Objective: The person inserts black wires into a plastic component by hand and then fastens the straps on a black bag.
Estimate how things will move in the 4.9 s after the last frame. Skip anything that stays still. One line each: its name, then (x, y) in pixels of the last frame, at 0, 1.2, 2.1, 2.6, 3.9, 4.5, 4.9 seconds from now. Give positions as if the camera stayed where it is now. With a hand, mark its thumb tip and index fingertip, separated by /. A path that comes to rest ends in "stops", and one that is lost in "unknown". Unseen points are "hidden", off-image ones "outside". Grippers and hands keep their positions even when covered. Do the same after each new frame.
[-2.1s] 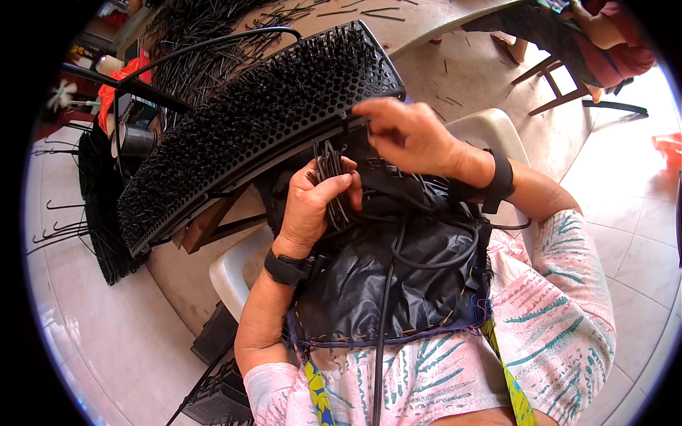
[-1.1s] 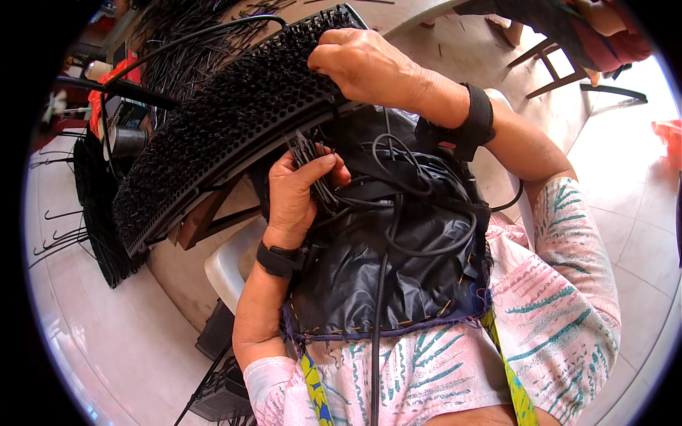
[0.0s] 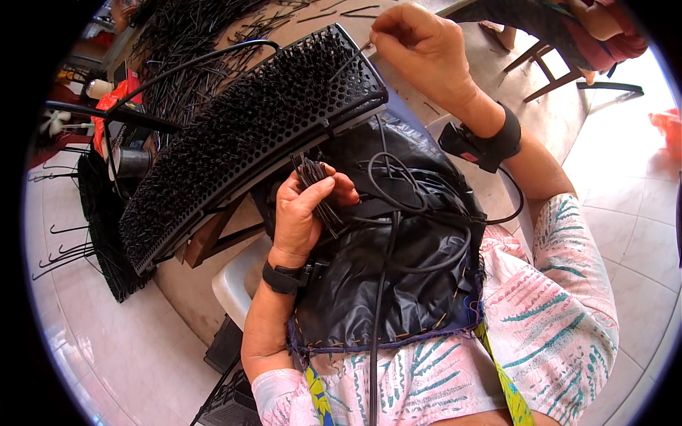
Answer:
right hand: (378, 39)/(374, 35) (325, 72)/(321, 62) (368, 58)/(365, 48) (336, 81)/(325, 72) (384, 44)/(379, 39) (339, 64)/(337, 58) (334, 114)/(331, 101)

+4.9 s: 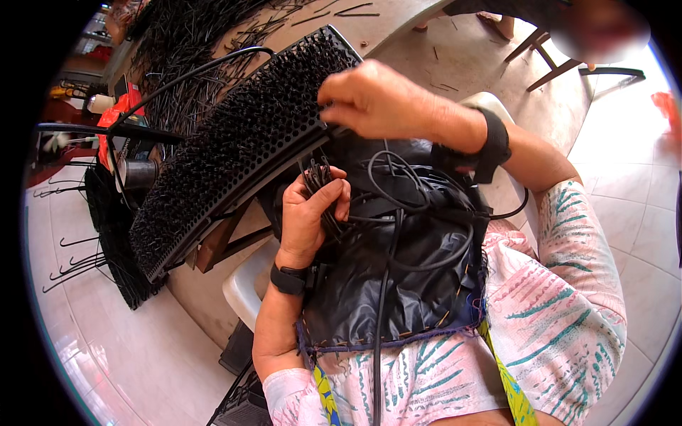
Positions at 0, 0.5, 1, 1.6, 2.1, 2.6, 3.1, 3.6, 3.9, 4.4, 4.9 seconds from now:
bundle of black wires: (323, 194) (323, 192) (324, 193) (322, 196) (327, 182) (342, 175) (377, 179) (376, 180) (334, 172) (291, 119) (275, 137)
single black wire: hidden (340, 127) (344, 58) hidden hidden hidden hidden hidden hidden hidden hidden
single black wire: hidden hidden hidden hidden (337, 171) (384, 64) (370, 83) hidden hidden hidden hidden
left hand: (340, 181)/(342, 174) (340, 180)/(344, 176) (339, 179)/(345, 177) (341, 178)/(343, 177) (351, 165)/(344, 163) (361, 163)/(362, 161) (398, 177)/(399, 177) (398, 175)/(399, 176) (353, 151)/(355, 150) (300, 81)/(307, 86) (270, 102)/(285, 102)
right hand: (333, 114)/(329, 101) (346, 109)/(345, 110) (354, 56)/(353, 48) (337, 153)/(333, 139) (345, 165)/(342, 161) (400, 58)/(397, 60) (392, 78)/(388, 71) (373, 77)/(374, 74) (361, 103)/(364, 92) (320, 178)/(326, 179) (295, 173)/(318, 185)

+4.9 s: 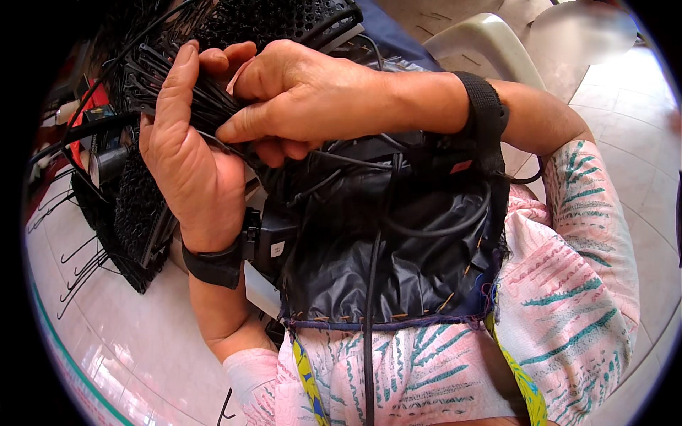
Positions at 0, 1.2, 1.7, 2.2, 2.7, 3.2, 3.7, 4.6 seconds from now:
bundle of black wires: (197, 98) (297, 121) (318, 130) (291, 124) (298, 132) (297, 130) (292, 129) (298, 134)
single black wire: hidden (331, 81) outside (328, 25) outside hidden hidden hidden
single black wire: hidden hidden hidden hidden (335, 70) (329, 73) (320, 53) hidden
left hand: (185, 61)/(205, 54) (318, 96)/(325, 100) (331, 113)/(341, 100) (297, 97)/(309, 87) (316, 107)/(320, 106) (312, 104)/(314, 105) (303, 99)/(308, 92) (320, 109)/(314, 99)
right hand: (228, 133)/(262, 140) (346, 34)/(345, 40) outside outside outside outside (325, 18)/(322, 10) (318, 23)/(305, 6)

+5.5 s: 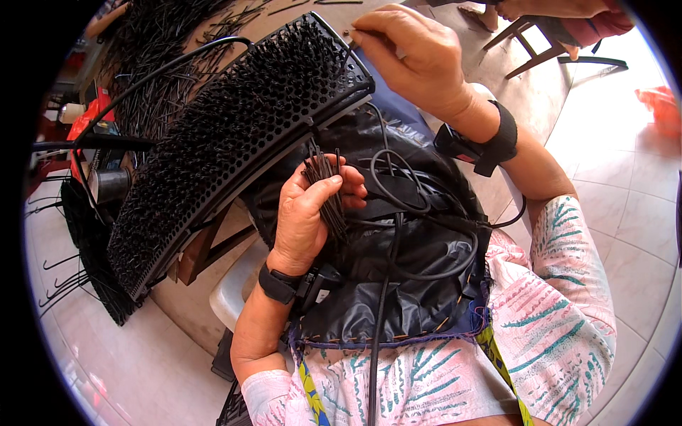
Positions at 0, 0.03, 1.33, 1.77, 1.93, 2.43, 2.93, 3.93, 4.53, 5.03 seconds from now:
single black wire: (338, 165) (338, 165) (347, 171) (342, 171) (347, 130) (331, 84) hidden hidden hidden hidden
single black wire: hidden hidden hidden hidden hidden hidden (347, 193) (350, 47) hidden hidden
left hand: (337, 177)/(341, 160) (338, 177)/(342, 159) (344, 178)/(343, 166) (337, 173)/(336, 161) (337, 177)/(339, 162) (346, 187)/(351, 172) (330, 170)/(330, 160) (351, 185)/(356, 169) (350, 181)/(354, 165) (340, 173)/(344, 167)
right hand: (354, 43)/(352, 21) (348, 46)/(345, 23) (349, 90)/(337, 79) (352, 153)/(348, 142) (367, 99)/(365, 88) (337, 78)/(330, 65) (343, 170)/(341, 164) (369, 34)/(365, 24) (361, 77)/(358, 65) (362, 128)/(360, 126)

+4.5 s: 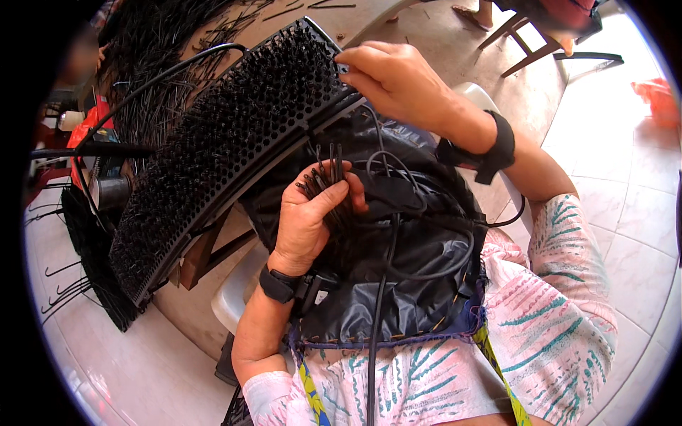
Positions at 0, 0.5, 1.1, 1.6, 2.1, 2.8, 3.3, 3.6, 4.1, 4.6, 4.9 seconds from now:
single black wire: (339, 162) (347, 162) (341, 57) hidden hidden hidden hidden hidden hidden hidden hidden
single black wire: hidden hidden hidden (337, 171) (346, 79) hidden hidden hidden hidden hidden hidden
single black wire: hidden hidden hidden hidden hidden hidden (332, 167) (365, 67) (347, 66) hidden hidden
left hand: (346, 183)/(349, 167) (336, 175)/(339, 170) (342, 182)/(345, 168) (340, 178)/(339, 168) (331, 172)/(340, 162) (339, 177)/(335, 164) (337, 177)/(336, 164) (328, 173)/(339, 161) (334, 173)/(348, 158) (336, 175)/(349, 164) (342, 174)/(355, 170)
right hand: (354, 80)/(351, 69) (355, 131)/(354, 128) (345, 53)/(342, 39) (340, 128)/(336, 114) (356, 76)/(357, 68) (330, 83)/(321, 70) (339, 164)/(340, 157) (379, 53)/(378, 45) (356, 58)/(355, 49) (345, 149)/(339, 139) (346, 151)/(344, 149)

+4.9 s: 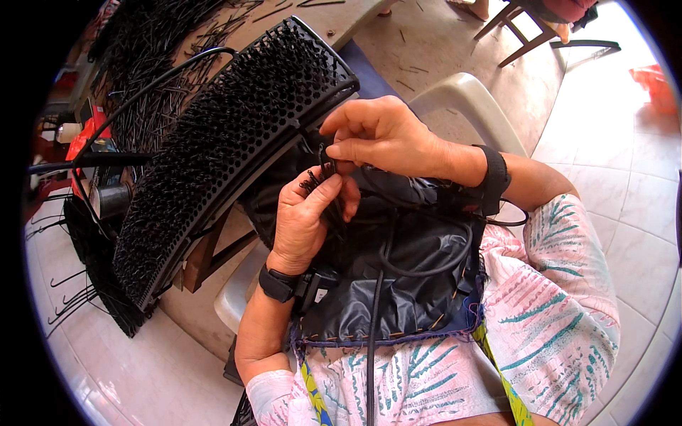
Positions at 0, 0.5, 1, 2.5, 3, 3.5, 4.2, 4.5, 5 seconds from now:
bundle of black wires: (325, 196) (327, 195) (326, 194) (320, 194) (309, 190) (313, 191) (311, 193) (295, 176) hidden
single black wire: (323, 160) (338, 161) (338, 146) hidden hidden hidden hidden hidden hidden
single black wire: hidden hidden hidden (336, 164) (341, 132) (344, 58) hidden hidden hidden
left hand: (334, 173)/(348, 168) (336, 171)/(350, 165) (338, 172)/(350, 164) (334, 174)/(340, 162) (311, 167)/(320, 158) (318, 169)/(328, 160) (317, 172)/(327, 164) (303, 161)/(312, 152) unknown
right hand: (338, 149)/(336, 147) (340, 151)/(337, 144) (357, 131)/(355, 123) (338, 98)/(336, 86) (360, 108)/(359, 102) (370, 54)/(371, 47) (312, 60)/(305, 47) (334, 67)/(326, 47) (445, 95)/(449, 87)

